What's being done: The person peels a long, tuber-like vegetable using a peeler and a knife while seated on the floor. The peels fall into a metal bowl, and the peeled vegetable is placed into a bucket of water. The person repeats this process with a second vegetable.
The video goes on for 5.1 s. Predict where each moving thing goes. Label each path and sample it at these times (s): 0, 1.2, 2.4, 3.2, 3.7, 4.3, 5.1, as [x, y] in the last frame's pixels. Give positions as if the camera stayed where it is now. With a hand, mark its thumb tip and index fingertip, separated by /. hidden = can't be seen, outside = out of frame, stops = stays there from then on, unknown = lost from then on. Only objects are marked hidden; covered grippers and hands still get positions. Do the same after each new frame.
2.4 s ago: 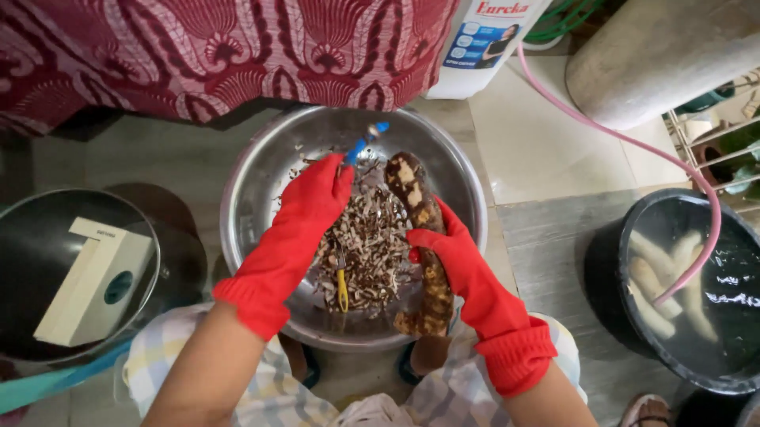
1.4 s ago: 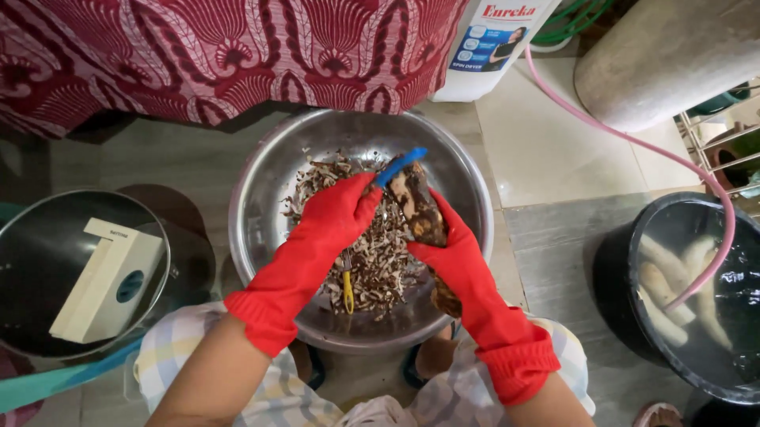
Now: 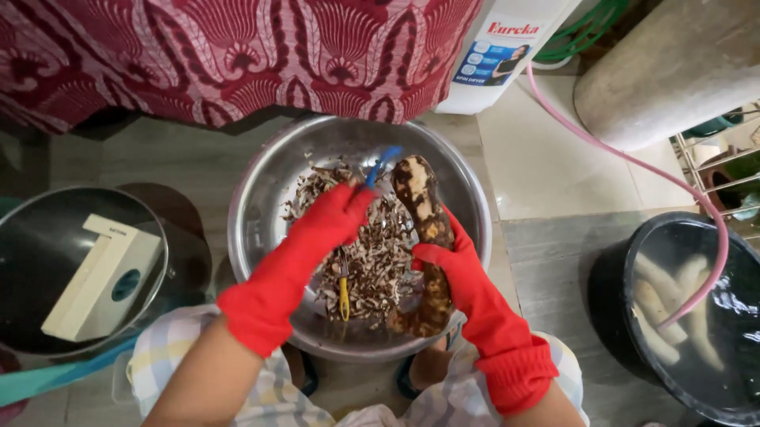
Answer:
long curved brown tuber: [433, 243] [438, 251] [441, 245] [442, 259] [441, 255] [443, 257] [450, 255]
blue vegetable peeler: [374, 174] [400, 193] [386, 170] [415, 197] [385, 162] [380, 165] [393, 176]
left hand: [376, 190]/[372, 204] [391, 212]/[388, 192] [380, 186]/[379, 193] [406, 218]/[400, 206] [387, 180]/[377, 176] [372, 186]/[378, 183] [384, 202]/[385, 187]
right hand: [413, 252]/[431, 201] [418, 252]/[423, 215] [417, 252]/[431, 200] [431, 235]/[431, 226] [429, 239]/[433, 227] [428, 251]/[430, 230] [443, 261]/[428, 228]

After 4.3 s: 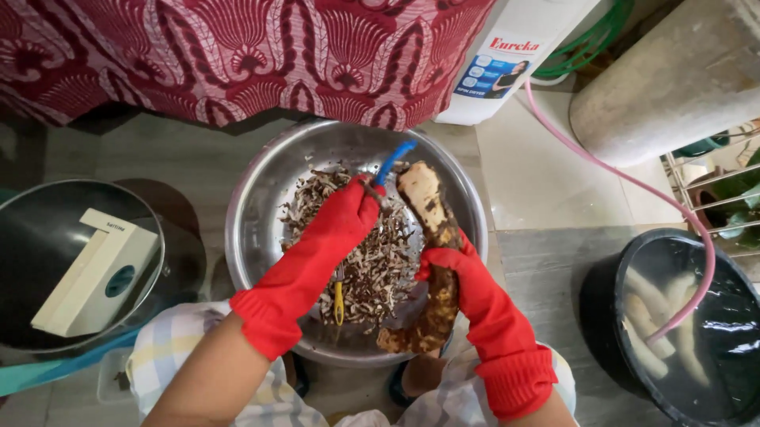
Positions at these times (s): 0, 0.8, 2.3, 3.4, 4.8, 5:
long curved brown tuber: [443, 263] [450, 262] [451, 262] [451, 270] [451, 277] [451, 281]
blue vegetable peeler: [385, 171] [399, 182] [416, 196] [432, 212] [426, 205] [408, 174]
left hand: [376, 191]/[381, 188] [390, 207]/[390, 193] [411, 215]/[406, 210] [424, 229]/[416, 219] [420, 218]/[409, 216] [412, 195]/[403, 199]
right hand: [428, 257]/[431, 236] [443, 268]/[428, 235] [446, 241]/[438, 239] [462, 219]/[440, 235] stops

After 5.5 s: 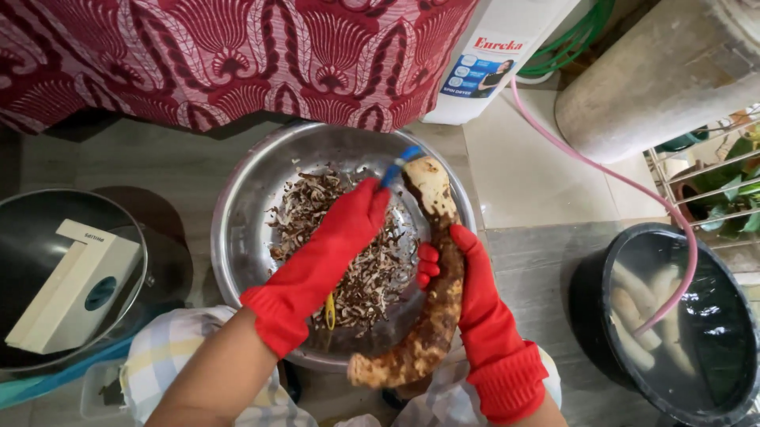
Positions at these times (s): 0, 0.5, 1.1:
blue vegetable peeler: [391, 174] [394, 181] [373, 177]
left hand: [392, 196]/[389, 197] [393, 199]/[386, 205] [402, 181]/[398, 168]
right hand: [455, 228]/[434, 249] [452, 226]/[431, 250] [435, 226]/[386, 229]

